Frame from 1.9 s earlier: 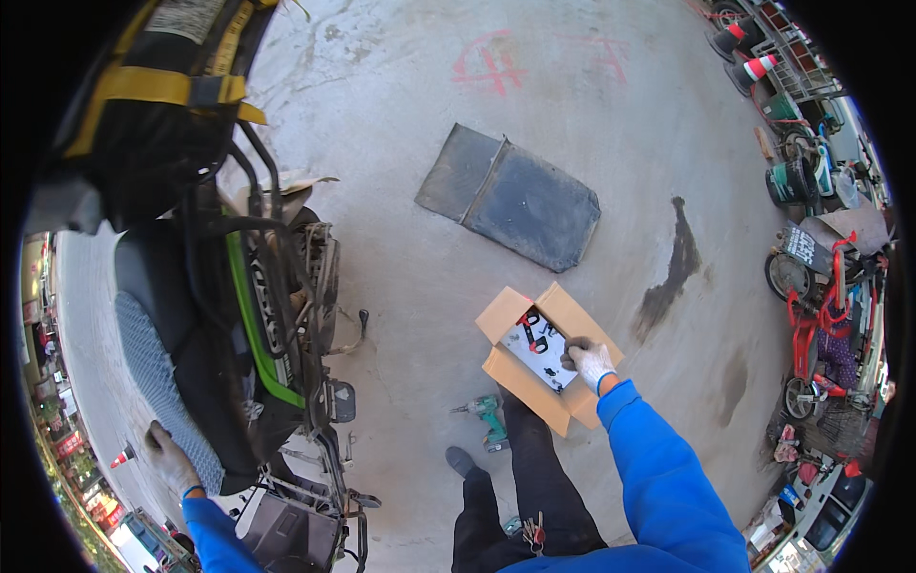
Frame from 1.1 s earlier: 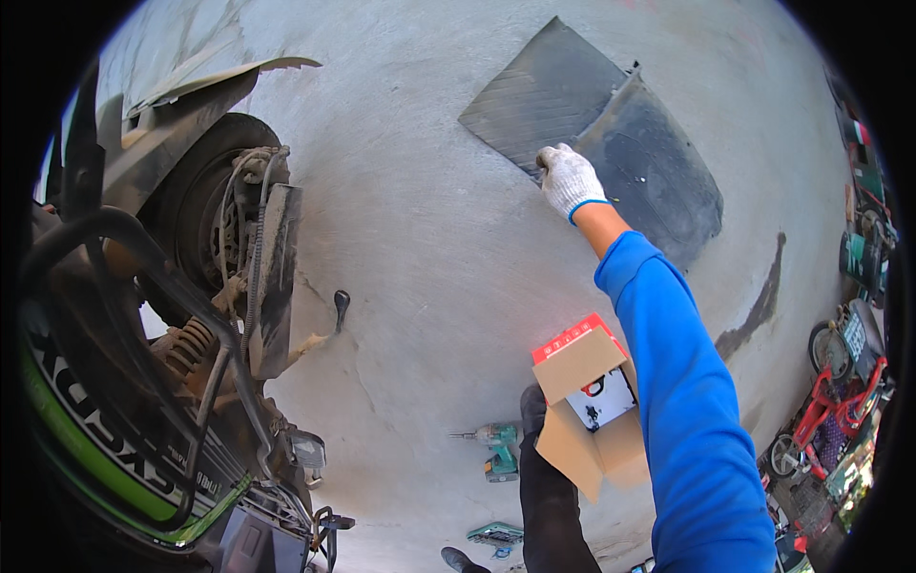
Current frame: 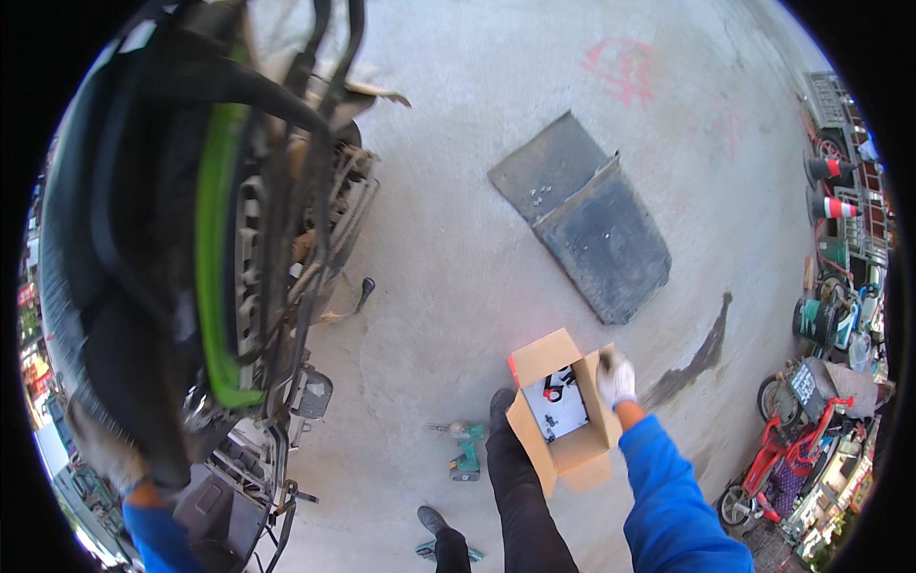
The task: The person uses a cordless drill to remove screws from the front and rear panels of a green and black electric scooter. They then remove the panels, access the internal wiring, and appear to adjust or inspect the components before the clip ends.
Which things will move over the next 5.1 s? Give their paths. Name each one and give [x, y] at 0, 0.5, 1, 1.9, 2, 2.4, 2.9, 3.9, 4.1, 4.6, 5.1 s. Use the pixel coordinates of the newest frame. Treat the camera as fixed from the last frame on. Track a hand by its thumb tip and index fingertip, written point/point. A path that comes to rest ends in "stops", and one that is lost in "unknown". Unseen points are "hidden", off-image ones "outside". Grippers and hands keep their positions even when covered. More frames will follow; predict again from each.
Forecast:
black and green scooter front panel: hidden hidden [196, 558] [196, 558] [196, 558] [196, 558] [196, 558] [199, 549] [205, 536] [195, 539] [189, 534]
left hand: [83, 407]/[72, 394] outside/[386, 570] outside outside outside outside [157, 541]/[162, 534] [132, 488]/[128, 473] [125, 491]/[122, 477] [121, 469]/[124, 455] [116, 475]/[120, 463]
right hand: [602, 362]/[600, 355] [609, 472]/[607, 464] outside outside outside/[220, 571] [217, 572]/[219, 560] outside/[225, 570] [237, 570]/[231, 544] [256, 560]/[251, 539] outside/[214, 553] [221, 558]/[222, 537]

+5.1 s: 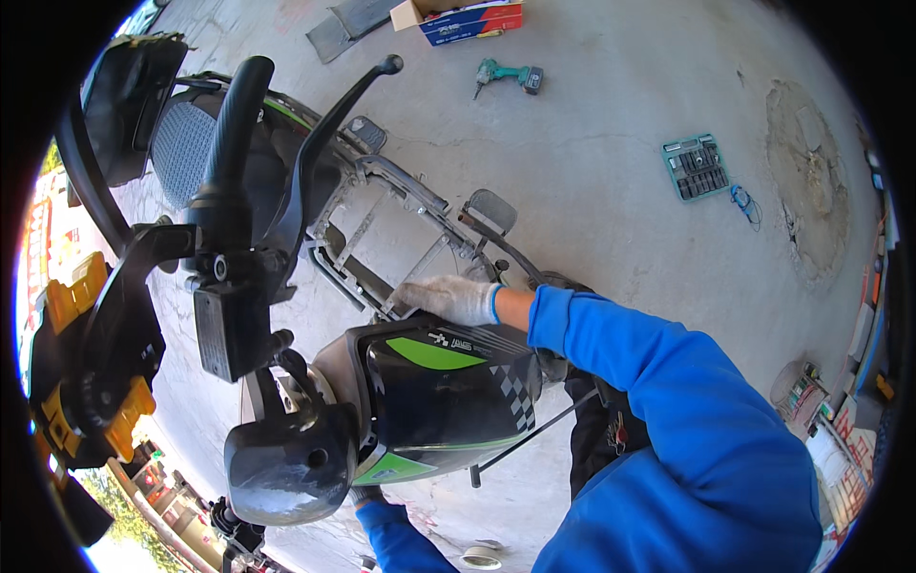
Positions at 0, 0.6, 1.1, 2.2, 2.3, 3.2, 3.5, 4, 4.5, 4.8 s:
black and green scooter front panel: [437, 401] [438, 406] [440, 405] [428, 461] [448, 456] [526, 470] [525, 483] [516, 490] [509, 504] [506, 505]
left hand: [337, 452]/[340, 441] [329, 460]/[335, 448] [337, 453]/[345, 441] [354, 427]/[373, 413] [361, 428]/[385, 414] [445, 462]/[475, 465] [424, 486]/[459, 489] [420, 492]/[440, 465] [429, 518]/[436, 487] [457, 517]/[445, 496]
right hand: [407, 283]/[394, 264] [450, 254]/[440, 237] [429, 303]/[431, 284] [379, 484]/[346, 466] [396, 462]/[374, 445] [605, 444]/[586, 421] [598, 468]/[599, 456] [578, 501]/[581, 494] [576, 501]/[578, 490] [567, 482]/[569, 468]

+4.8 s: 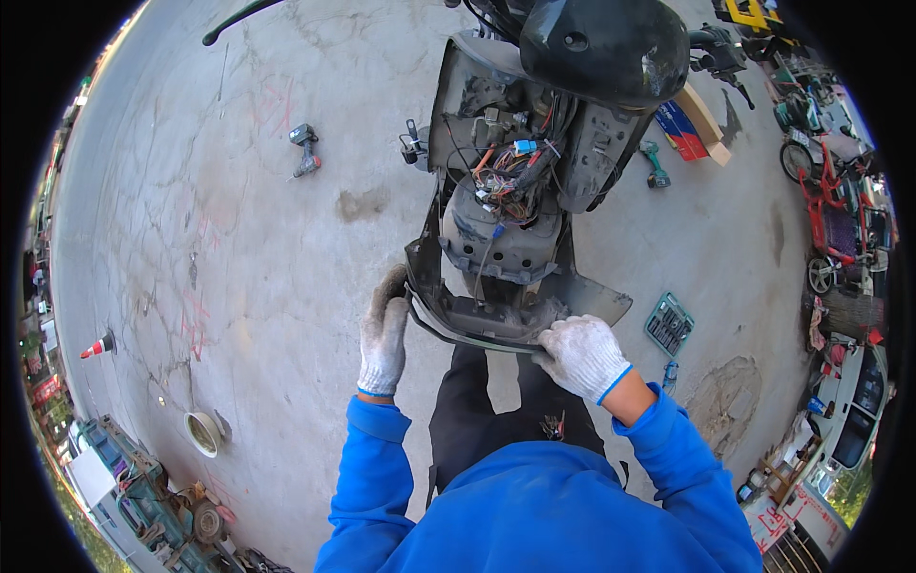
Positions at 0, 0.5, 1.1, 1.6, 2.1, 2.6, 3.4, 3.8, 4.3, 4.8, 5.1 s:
black and green scooter front panel: [494, 321] [495, 321] [474, 311] [509, 335] [514, 335] [495, 322] [507, 352] [504, 337] [494, 355] [498, 360] [487, 363]
left hand: [399, 297]/[397, 269] [444, 287]/[418, 260] [418, 207]/[422, 214] [410, 202]/[421, 244] [417, 235]/[429, 278] [407, 256]/[412, 280] [416, 328]/[412, 351] [414, 308]/[412, 323] [428, 355]/[419, 366] [435, 368]/[433, 333] [390, 379]/[378, 346]
right hand: [540, 362]/[552, 350] [536, 340]/[540, 333] [515, 342]/[521, 333] [567, 382]/[576, 363] [571, 400]/[578, 387] [543, 388]/[545, 377] [564, 431]/[563, 418] [543, 410]/[543, 397] [525, 433]/[528, 430] [516, 436]/[529, 413] [549, 411]/[559, 392]

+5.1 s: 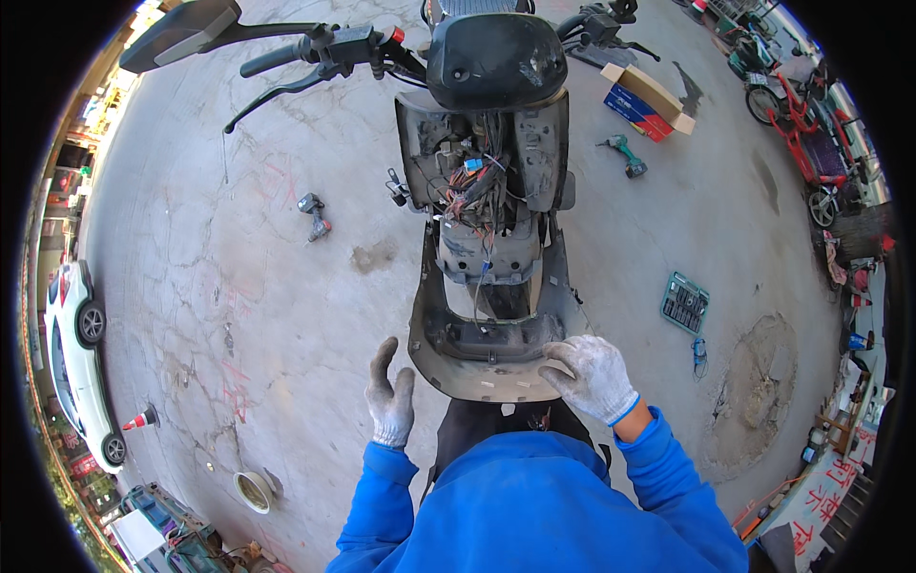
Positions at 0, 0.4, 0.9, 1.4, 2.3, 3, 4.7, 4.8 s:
black and green scooter front panel: [494, 355] [494, 352] [512, 344] stops
left hand: [404, 373]/[391, 347] [372, 454]/[373, 455] [317, 400]/[323, 402] [264, 285]/[270, 307] [286, 123]/[300, 111] [367, 54]/[393, 48] [408, 92]/[429, 83] [421, 83]/[441, 81]
right hand: [545, 374]/[551, 355] [529, 389]/[532, 377] [351, 418]/[354, 413] [321, 317]/[343, 333] [314, 226]/[321, 251] [319, 189]/[320, 193] [267, 125]/[290, 125] [265, 123]/[284, 128]

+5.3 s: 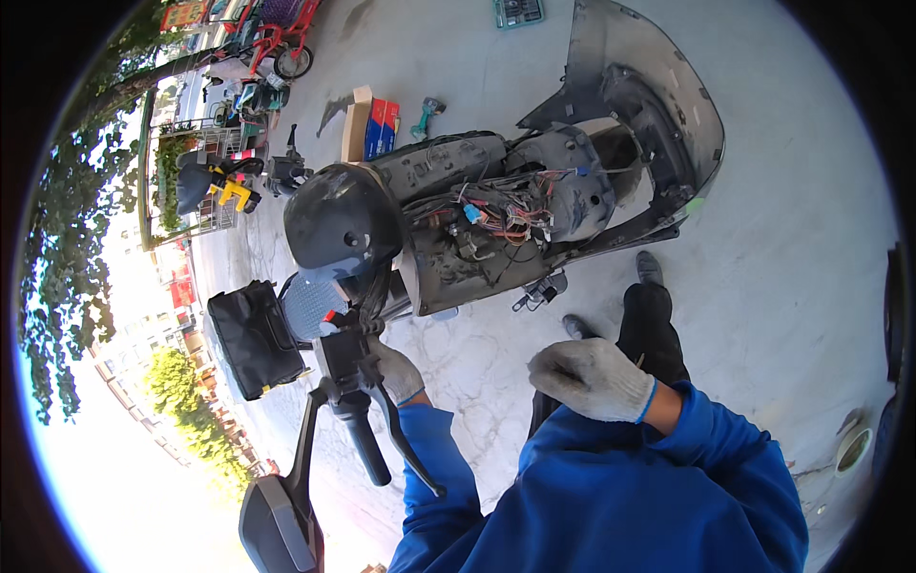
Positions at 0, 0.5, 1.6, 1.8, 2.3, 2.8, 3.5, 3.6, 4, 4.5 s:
left hand: [364, 332]/[361, 327] [347, 344]/[347, 331] [363, 336]/[351, 335] [365, 334]/[344, 333] [349, 334]/[336, 329] [349, 326]/[330, 325] [353, 338]/[325, 336] [357, 337]/[328, 334] [352, 341]/[325, 332] [378, 324]/[360, 316]
right hand: [539, 380]/[541, 372] [547, 324]/[548, 324] [432, 317]/[428, 315] [388, 324]/[381, 322] [380, 301]/[387, 305] [389, 281]/[386, 278] [368, 305]/[373, 302] [366, 303]/[373, 301] [368, 317]/[371, 319] [396, 320]/[392, 316]

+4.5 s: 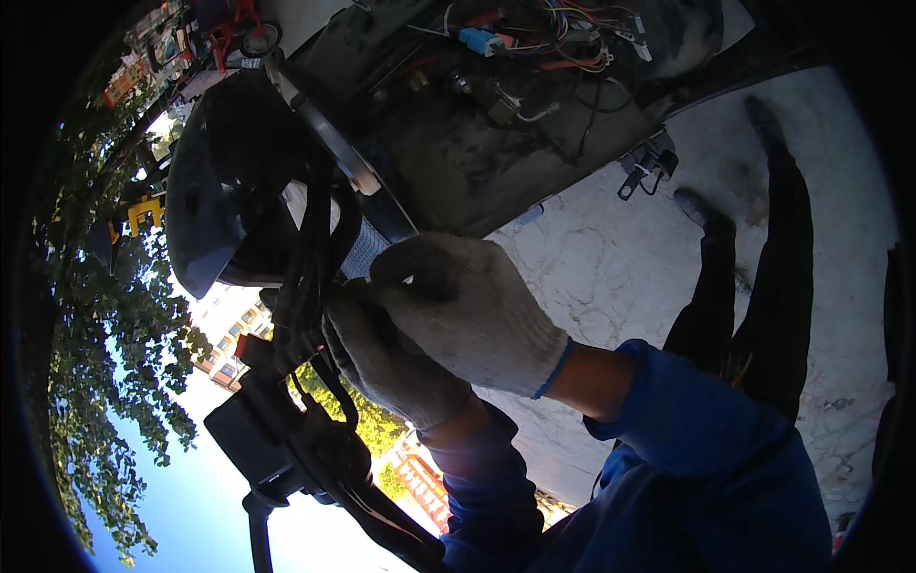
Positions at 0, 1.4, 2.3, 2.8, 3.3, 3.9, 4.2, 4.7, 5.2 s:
left hand: [381, 295]/[357, 286] [364, 293]/[363, 281] [348, 275]/[354, 270] [349, 273]/[372, 264] [359, 293]/[398, 279] [386, 282]/[407, 264] [399, 278]/[416, 265] [375, 275]/[395, 251] [499, 240]/[491, 216]
right hand: [397, 285]/[390, 279] [585, 232]/[578, 232] [574, 235]/[562, 231] [571, 237]/[562, 228] [580, 194]/[567, 183] [435, 69]/[438, 66] [442, 65]/[444, 52] [417, 47]/[406, 48] [413, 49]/[420, 55]

